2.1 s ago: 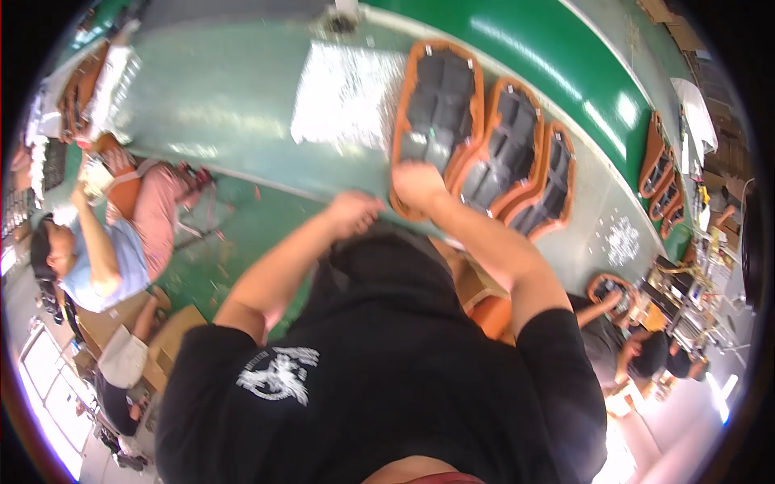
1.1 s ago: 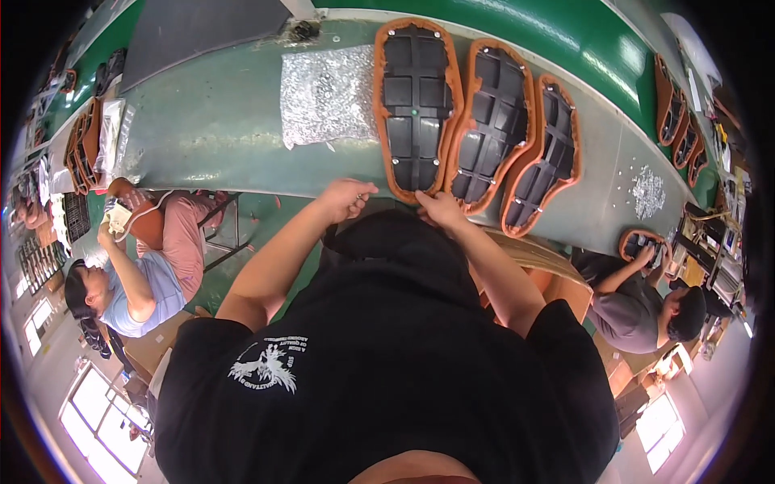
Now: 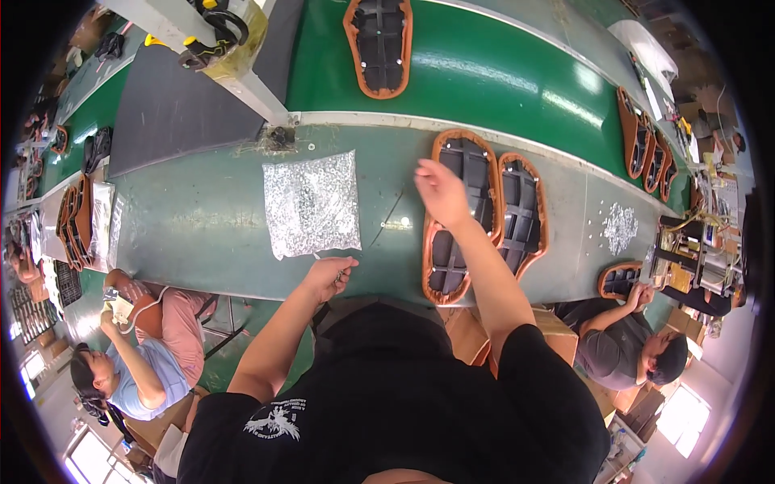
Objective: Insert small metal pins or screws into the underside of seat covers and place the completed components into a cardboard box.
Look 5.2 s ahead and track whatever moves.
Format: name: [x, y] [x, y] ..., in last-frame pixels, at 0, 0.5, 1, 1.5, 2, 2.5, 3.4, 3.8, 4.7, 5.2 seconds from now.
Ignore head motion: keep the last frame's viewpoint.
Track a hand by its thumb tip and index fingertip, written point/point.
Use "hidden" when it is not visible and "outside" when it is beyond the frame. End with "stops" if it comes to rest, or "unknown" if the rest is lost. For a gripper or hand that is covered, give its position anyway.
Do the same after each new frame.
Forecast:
brown seat with black underside: [463, 212] [454, 213] [404, 213] stops
handful of small metal screws: [339, 278] [357, 293] [377, 284] [380, 260] [377, 264] [369, 265] [369, 262] [383, 244] [386, 271] [382, 270]
left hand: [350, 259]/[355, 264] [369, 276]/[372, 282] [376, 262]/[386, 265] [378, 245]/[386, 246] [381, 245]/[390, 247] [373, 247]/[382, 247] [371, 239]/[381, 241] [380, 219]/[392, 230] [393, 260]/[399, 258] [391, 257]/[395, 258]
right hand: [420, 179]/[424, 162] [476, 218]/[499, 206] [390, 273]/[385, 258] [388, 250]/[389, 244] [377, 163]/[375, 156] [374, 155]/[370, 153] [384, 182]/[379, 177] [391, 227]/[390, 223] [425, 153]/[416, 149] [413, 145]/[422, 146]

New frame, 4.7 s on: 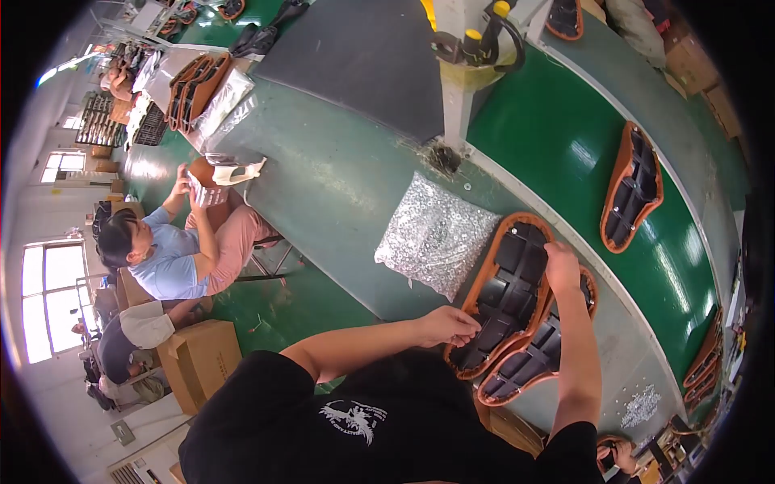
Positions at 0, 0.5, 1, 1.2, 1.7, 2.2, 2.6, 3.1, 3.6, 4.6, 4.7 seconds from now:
handful of small metal screws: [461, 335] [459, 332] [460, 340] [447, 351] [431, 364] [429, 358] [428, 359] [428, 361] [425, 357] stops
left hand: [474, 330]/[478, 331] [474, 327]/[475, 329] [473, 329]/[474, 333] [460, 341]/[460, 346] [445, 359]/[449, 362] [444, 352]/[447, 356] [445, 354]/[448, 354] [448, 352]/[443, 359] [442, 349]/[443, 353] [433, 349]/[435, 352] [433, 349]/[436, 352]
right hand: [552, 257]/[547, 248] [548, 244]/[553, 250] [479, 332]/[480, 323] [463, 347]/[465, 341] [487, 369]/[489, 362] [486, 357]/[488, 353] [485, 352]/[491, 356] [460, 367]/[464, 362] [456, 349]/[457, 346] stops

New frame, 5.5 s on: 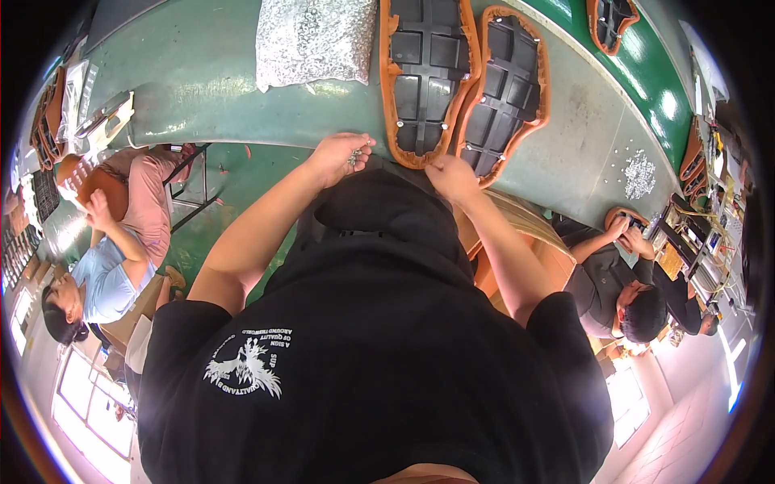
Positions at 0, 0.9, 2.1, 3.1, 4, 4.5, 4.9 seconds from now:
brown seat with black underside: [427, 70] outside stops
handful of small metal screws: [355, 156] [340, 117] [394, 105] [363, 81] [375, 136] [386, 124] [388, 116]
left hand: [364, 138]/[370, 144] [347, 98]/[355, 107] [402, 78]/[410, 89] [366, 61]/[382, 63] [385, 118]/[394, 123] [395, 108]/[405, 110] [402, 97]/[410, 100]
right hand: [425, 168]/[433, 168] outside [420, 94]/[421, 91] [455, 97]/[454, 92] [441, 119]/[439, 121] [452, 52]/[448, 46] outside

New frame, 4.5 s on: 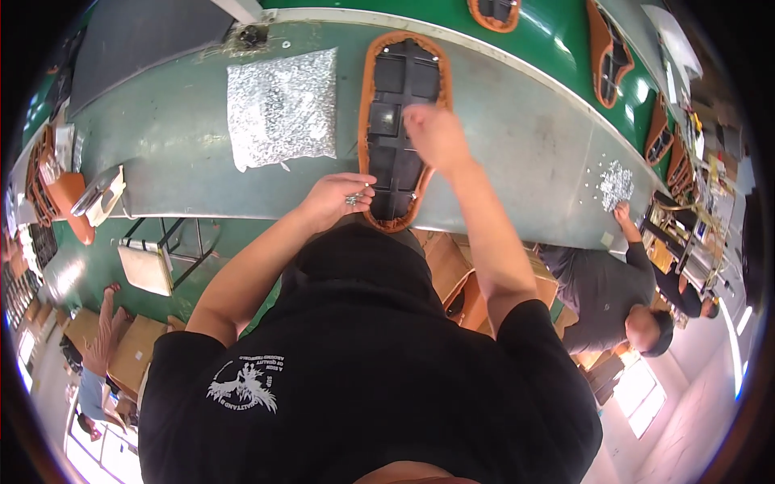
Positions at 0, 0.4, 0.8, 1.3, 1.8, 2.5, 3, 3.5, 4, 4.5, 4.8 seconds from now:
handful of small metal screws: [354, 198] [354, 192] [363, 193] [352, 191] [367, 155] [367, 194] [363, 186] [361, 192] [365, 219] [357, 233] [359, 226]
left hand: [360, 183]/[370, 182] [364, 172]/[373, 172] [371, 175]/[378, 176] [359, 173]/[368, 170] [372, 126]/[376, 140] [380, 173]/[389, 175] [373, 167]/[384, 166] [373, 162]/[380, 176] [381, 194]/[385, 208] [370, 218]/[377, 218] [367, 214]/[377, 215]
right hand: [407, 120]/[403, 113] [391, 56]/[388, 54] [392, 54]/[392, 51] [395, 56]/[396, 52] [382, 136]/[379, 127] [441, 64]/[438, 59] [435, 64]/[442, 67] [401, 143]/[397, 133] [403, 203]/[400, 196] [411, 198]/[412, 192] [415, 198]/[417, 194]

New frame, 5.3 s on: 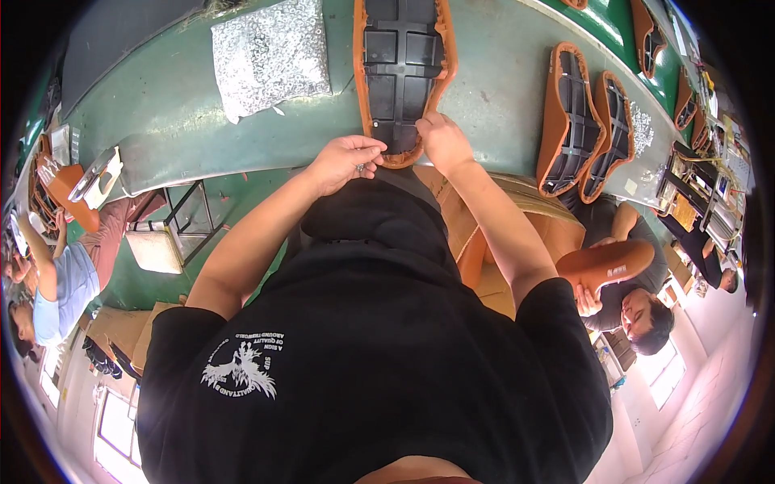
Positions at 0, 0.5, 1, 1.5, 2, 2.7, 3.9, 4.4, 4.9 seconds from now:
left hand: [375, 149]/[383, 149] [366, 143]/[372, 144] [361, 140]/[368, 142] [363, 145]/[370, 145] [364, 144]/[366, 153] [367, 141]/[363, 157] [364, 81]/[341, 95] [368, 82]/[346, 92] [373, 85]/[352, 96]
right hand: [423, 137]/[423, 135] [413, 126]/[425, 127] [421, 132]/[429, 128] [426, 136]/[426, 132] [421, 130]/[432, 134] [373, 150]/[373, 145] [375, 139]/[375, 132] [372, 134]/[377, 129] [413, 146]/[418, 145]

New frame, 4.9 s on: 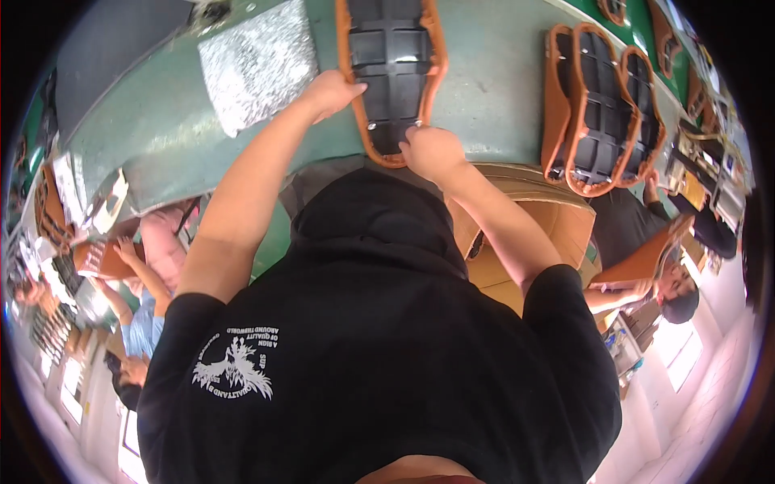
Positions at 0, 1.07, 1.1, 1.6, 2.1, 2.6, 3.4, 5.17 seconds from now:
brown seat with black underside: [391, 63] outside outside outside outside outside hidden hidden
brown seat with black underside: [557, 103] [557, 103] [516, 69] [465, 66] [364, 69] [368, 61] [370, 50] [370, 50]
brown seat with black underside: hidden [577, 96] [577, 96] [532, 89] [459, 76] stops
left hand: [361, 89]/[342, 102] [340, 13]/[343, 19] [338, 27]/[340, 33] [331, 126]/[336, 129] [318, 110]/[316, 115] [328, 117]/[325, 123] [344, 90]/[354, 94] [330, 107]/[340, 104]
right hand: [408, 146]/[413, 144] [496, 75]/[516, 73] [515, 77]/[536, 76] [494, 84]/[512, 80] outside outside [345, 139]/[338, 130] outside

